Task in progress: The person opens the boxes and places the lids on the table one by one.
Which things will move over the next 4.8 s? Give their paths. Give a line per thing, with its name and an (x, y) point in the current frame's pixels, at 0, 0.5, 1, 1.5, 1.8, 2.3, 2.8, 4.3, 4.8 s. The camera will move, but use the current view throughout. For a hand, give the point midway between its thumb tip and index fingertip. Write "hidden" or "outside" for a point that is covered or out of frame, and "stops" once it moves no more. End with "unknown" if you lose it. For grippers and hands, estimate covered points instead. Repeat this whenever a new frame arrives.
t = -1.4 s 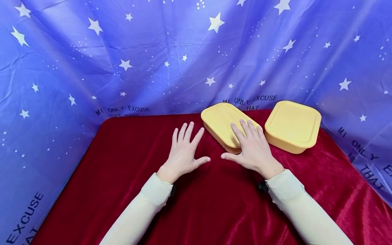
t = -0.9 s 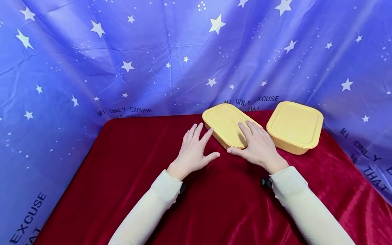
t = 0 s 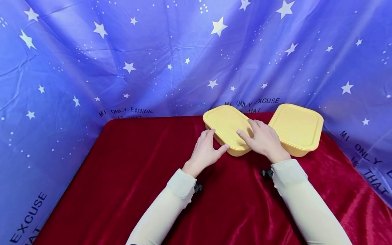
left hand: (226, 137) (225, 139) (226, 140) (230, 142) (232, 144) (231, 144) (230, 143) stops
right hand: (249, 126) (252, 127) (252, 127) (254, 127) (254, 127) (256, 129) (257, 129) (260, 133) (262, 130)

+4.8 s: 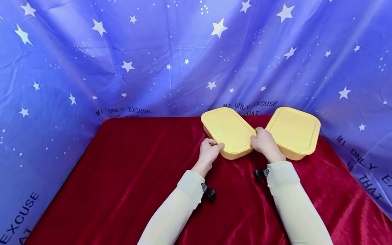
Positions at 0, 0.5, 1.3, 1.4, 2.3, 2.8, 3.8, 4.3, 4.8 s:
left hand: (225, 145) (225, 145) (222, 145) (222, 144) (219, 145) (219, 145) (217, 144) stops

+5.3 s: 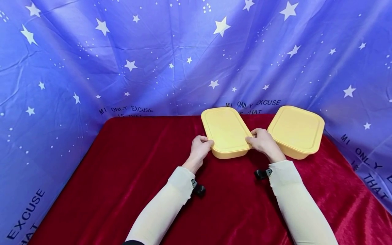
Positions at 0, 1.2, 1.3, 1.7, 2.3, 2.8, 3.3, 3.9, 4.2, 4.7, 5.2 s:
yellow plastic box with lid: (225, 131) (222, 132) (221, 132) (220, 132) (218, 132) (217, 133) (216, 133) (215, 133) stops
left hand: (215, 142) (211, 143) (210, 143) (209, 143) (206, 143) (205, 143) (204, 143) (203, 143) (202, 143) stops
right hand: (254, 137) (250, 138) (250, 138) (248, 138) (245, 139) (245, 139) (244, 140) (243, 141) (242, 141) stops

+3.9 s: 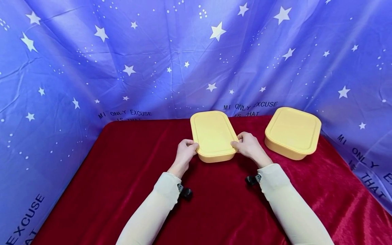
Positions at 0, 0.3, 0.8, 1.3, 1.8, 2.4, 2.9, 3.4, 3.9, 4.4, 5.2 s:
yellow plastic box with lid: (213, 135) (212, 135) (212, 136) (210, 136) (210, 136) (208, 137) (208, 136) (207, 137) stops
left hand: (201, 146) (200, 146) (199, 146) (197, 146) (196, 146) (195, 146) (194, 146) (193, 147) stops
right hand: (241, 142) (240, 143) (239, 142) (237, 143) (236, 143) (235, 143) (234, 143) (233, 143) (233, 144) stops

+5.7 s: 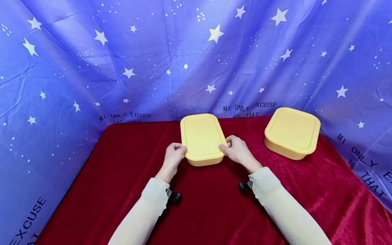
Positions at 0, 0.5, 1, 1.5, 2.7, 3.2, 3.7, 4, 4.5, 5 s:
yellow plastic box with lid: (203, 139) (202, 139) (201, 139) (200, 139) (198, 139) (198, 139) stops
left hand: (190, 149) (188, 149) (187, 149) (186, 149) (185, 149) (184, 149) (183, 149) stops
right hand: (228, 145) (227, 146) (226, 145) (225, 146) (223, 146) (222, 146) (221, 146) stops

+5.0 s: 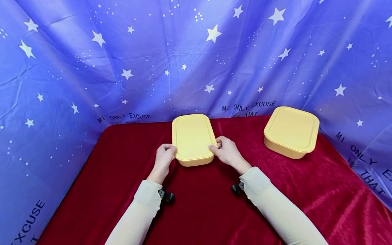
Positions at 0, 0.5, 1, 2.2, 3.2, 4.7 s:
yellow plastic box with lid: (194, 139) (192, 139) (191, 139) (188, 139) (185, 139) (181, 139)
left hand: (180, 149) (178, 149) (177, 149) (174, 148) (171, 147) (167, 148)
right hand: (218, 146) (217, 146) (216, 145) (213, 145) (209, 145) (205, 145)

